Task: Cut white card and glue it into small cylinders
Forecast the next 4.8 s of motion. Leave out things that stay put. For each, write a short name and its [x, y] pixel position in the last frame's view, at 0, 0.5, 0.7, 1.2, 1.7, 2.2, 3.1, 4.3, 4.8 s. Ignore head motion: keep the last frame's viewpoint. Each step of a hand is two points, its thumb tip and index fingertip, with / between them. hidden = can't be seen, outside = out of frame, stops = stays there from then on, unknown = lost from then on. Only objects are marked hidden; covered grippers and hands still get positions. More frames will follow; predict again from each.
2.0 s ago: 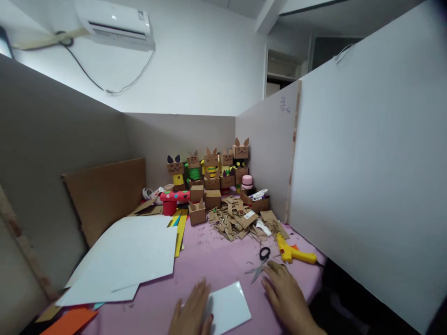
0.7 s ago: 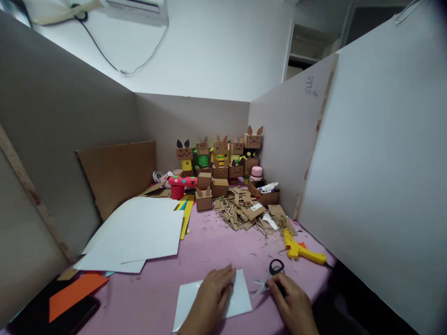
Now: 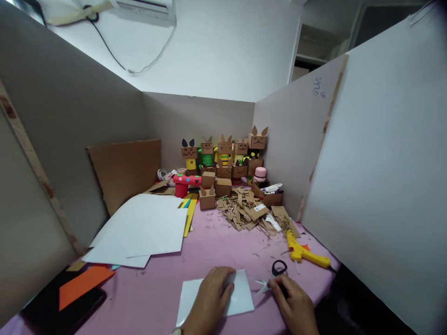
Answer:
black-handled scissors: [273, 283] [273, 270] [271, 270] [275, 277] [275, 277] [275, 277] [272, 274] [267, 307] [261, 270]
white card strip: [216, 298] [210, 294] [212, 293] [218, 297] [214, 293] [213, 300] [213, 298] [213, 298] [219, 287]
left hand: [231, 284]/[236, 274] [226, 273]/[227, 272] [229, 274]/[230, 270] [225, 272]/[227, 284] [174, 242]/[180, 256] [235, 297]/[232, 269] [233, 288]/[235, 286] [232, 287]/[238, 273] [242, 282]/[244, 263]
right hand: [271, 283]/[273, 292] [271, 275]/[272, 275] [262, 281]/[258, 275] [256, 274]/[241, 288] [242, 288]/[234, 281] [248, 295]/[249, 276] [275, 277]/[271, 280] [268, 318]/[260, 319] [263, 278]/[256, 278]

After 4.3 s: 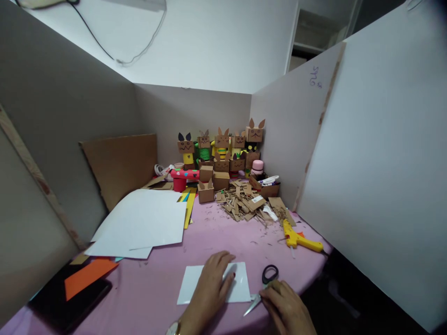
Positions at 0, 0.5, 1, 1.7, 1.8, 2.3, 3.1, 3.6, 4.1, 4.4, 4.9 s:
black-handled scissors: [264, 289] [259, 257] [257, 258] [258, 260] [258, 260] [260, 261] [259, 266] [255, 268] [254, 271] [253, 273] [253, 275]
white card strip: [214, 284] [219, 274] [217, 269] [218, 270] [218, 270] [219, 270] [219, 270] [219, 271] [219, 271] [220, 271] [220, 275]
left hand: [231, 273]/[237, 261] [241, 269]/[242, 251] [242, 265]/[247, 251] stops
right hand: [266, 299]/[258, 300] [260, 265]/[253, 265] [259, 264]/[253, 268] [261, 267]/[256, 273] [261, 266]/[256, 273] [262, 268]/[259, 276] [263, 270]/[258, 277] [258, 270]/[252, 276] [258, 275]/[253, 280] [256, 276]/[251, 284] [257, 278]/[252, 284]

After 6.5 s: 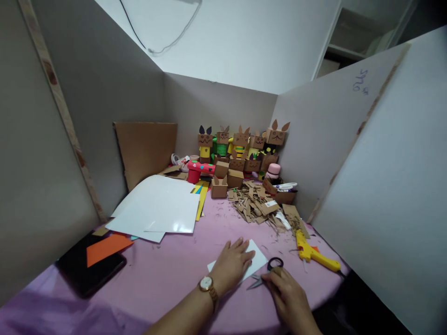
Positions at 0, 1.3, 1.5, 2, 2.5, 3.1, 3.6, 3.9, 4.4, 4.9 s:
black-handled scissors: [267, 275] [264, 285] [261, 283] [259, 285] [256, 286] [251, 287] [247, 291] [244, 292] [242, 297] [246, 306]
left hand: [251, 262]/[257, 257] [249, 272]/[254, 272] [247, 273]/[255, 270] [248, 275]/[256, 271] [246, 274]/[255, 270] [242, 279]/[252, 271] stops
right hand: [269, 281]/[262, 281] [266, 287]/[261, 292] [262, 286]/[255, 289] [259, 289]/[253, 293] [258, 291]/[252, 297] [252, 292]/[246, 297] [249, 295]/[243, 301] [246, 297]/[240, 302] [243, 302]/[237, 308] [250, 318]/[240, 321]

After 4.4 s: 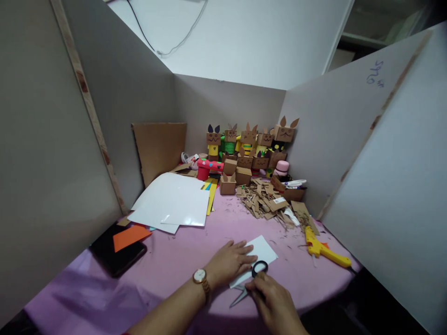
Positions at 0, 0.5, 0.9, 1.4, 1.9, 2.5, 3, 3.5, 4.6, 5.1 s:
black-handled scissors: [251, 284] [254, 291] [288, 232] [289, 237] stops
white card strip: [249, 262] [249, 259] [248, 256] [248, 250] [246, 234] [235, 249] [243, 253] [242, 244] [245, 218] [245, 214]
white card strip: hidden hidden hidden hidden [248, 248] [204, 218] stops
left hand: [252, 268]/[260, 262] [252, 267]/[260, 261] [251, 271]/[251, 243] [245, 267]/[248, 234] [239, 251]/[244, 227] [204, 209]/[196, 199] [227, 283]/[236, 263] [225, 266]/[238, 249] [244, 217]/[246, 222] [243, 213]/[246, 216]
right hand: [252, 287]/[246, 293] [258, 301]/[249, 303] [290, 234]/[281, 229] [273, 236]/[267, 241] [268, 236]/[263, 241] [263, 241]/[259, 239] [264, 246]/[258, 237] unknown

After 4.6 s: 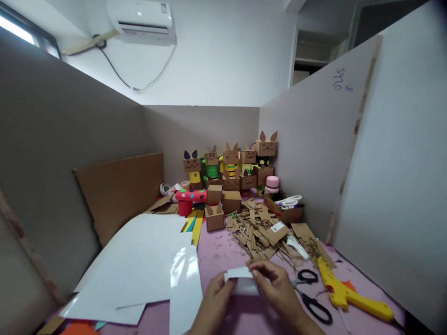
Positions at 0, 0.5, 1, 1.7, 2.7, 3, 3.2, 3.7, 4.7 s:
white card strip: [241, 280] [240, 272] [240, 265] [241, 268] [238, 270] [239, 269] [237, 272] [238, 270] [237, 268]
left hand: [240, 275]/[244, 281] [236, 271]/[243, 269] [239, 274]/[241, 272] [238, 274]/[240, 281] [235, 275]/[236, 286] [236, 281]/[238, 272] [236, 282]/[236, 272] [233, 276]/[236, 279] [232, 274]/[232, 277]
right hand: [252, 271]/[248, 273] [254, 267]/[250, 261] [252, 266]/[250, 279] [252, 270]/[255, 287] [250, 268]/[246, 280] stops

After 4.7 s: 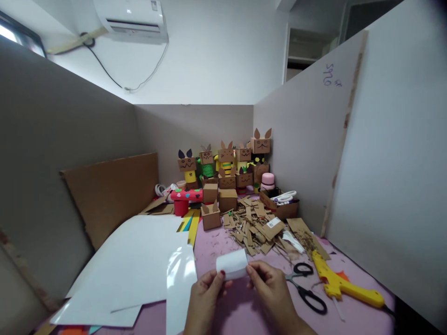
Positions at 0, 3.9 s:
white card strip: [232, 264] [239, 254]
left hand: [228, 271]/[229, 274] [235, 259]/[240, 266]

